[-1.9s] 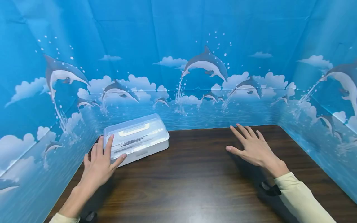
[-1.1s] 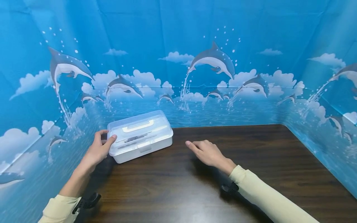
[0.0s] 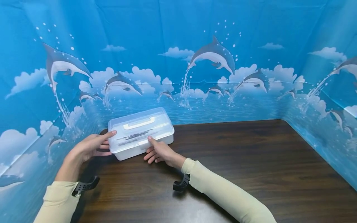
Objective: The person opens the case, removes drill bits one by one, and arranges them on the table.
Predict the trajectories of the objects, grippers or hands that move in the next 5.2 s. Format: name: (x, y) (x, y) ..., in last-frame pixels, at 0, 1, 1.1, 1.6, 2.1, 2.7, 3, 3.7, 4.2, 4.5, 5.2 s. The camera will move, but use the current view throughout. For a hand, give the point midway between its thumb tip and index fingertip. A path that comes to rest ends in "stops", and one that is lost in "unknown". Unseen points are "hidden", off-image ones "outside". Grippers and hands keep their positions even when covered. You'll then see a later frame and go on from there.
white plastic case with clear lid: (141, 134) (141, 134) (141, 134) (141, 134) (141, 134) (141, 134) (141, 134) (142, 134) (141, 138) (142, 141) (144, 150)
left hand: (108, 136) (109, 136) (108, 136) (109, 136) (109, 136) (108, 134) (109, 126) (117, 138) (112, 130) (105, 124) (101, 118)
right hand: (144, 145) (143, 145) (143, 145) (141, 142) (145, 152) (152, 147) (161, 135) (161, 126) (164, 118) (163, 113) (168, 109)

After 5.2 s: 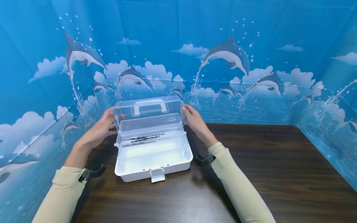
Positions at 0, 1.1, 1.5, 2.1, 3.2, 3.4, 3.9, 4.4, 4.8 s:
white plastic case with clear lid: (152, 144) (151, 150) stops
left hand: (113, 110) (118, 122) (123, 129) (121, 133) (116, 113) (122, 117) (125, 120) stops
right hand: (178, 105) (177, 124) (177, 130) (177, 132) (179, 119) (176, 113) (161, 115) (158, 123) (159, 124)

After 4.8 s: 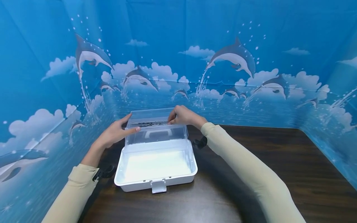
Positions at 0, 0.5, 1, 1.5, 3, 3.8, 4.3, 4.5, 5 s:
thin silver drill bit: hidden (160, 123) (162, 120) (166, 119) (213, 132) stops
right hand: (164, 125) (165, 123) (166, 121) (170, 119) (218, 131) (217, 134) (210, 124) (198, 119) (172, 116)

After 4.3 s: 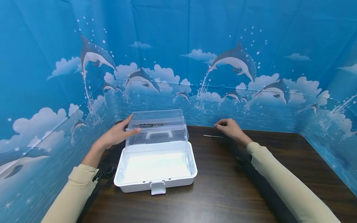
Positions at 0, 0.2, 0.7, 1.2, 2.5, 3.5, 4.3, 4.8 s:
thick black and silver drill bit: hidden hidden hidden hidden (150, 125) (154, 123) (171, 116) (192, 117)
right hand: (211, 126) (199, 121) (173, 118) (157, 124) (153, 128) (158, 122) (179, 117) (199, 119)

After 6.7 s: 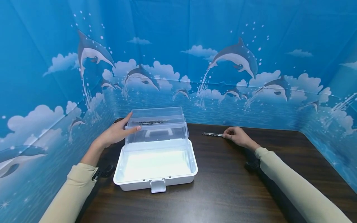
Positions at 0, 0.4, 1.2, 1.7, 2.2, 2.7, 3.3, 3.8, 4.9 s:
slim dark drill bit: hidden hidden hidden hidden hidden hidden hidden (148, 122) (157, 121)
right hand: (220, 136) (220, 136) (219, 124) (206, 109) (181, 112) (161, 117) (152, 124) (152, 124) (160, 122)

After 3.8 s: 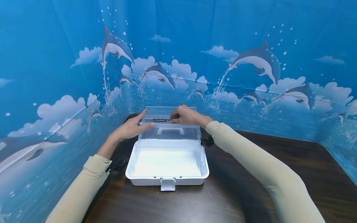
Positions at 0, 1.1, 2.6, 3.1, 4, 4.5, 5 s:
slim dark drill bit: (162, 120) (171, 120) (183, 113) (206, 112) (224, 127) (227, 134) (227, 135)
right hand: (166, 122) (173, 121) (188, 114) (209, 114) (228, 128) (231, 134) (231, 137)

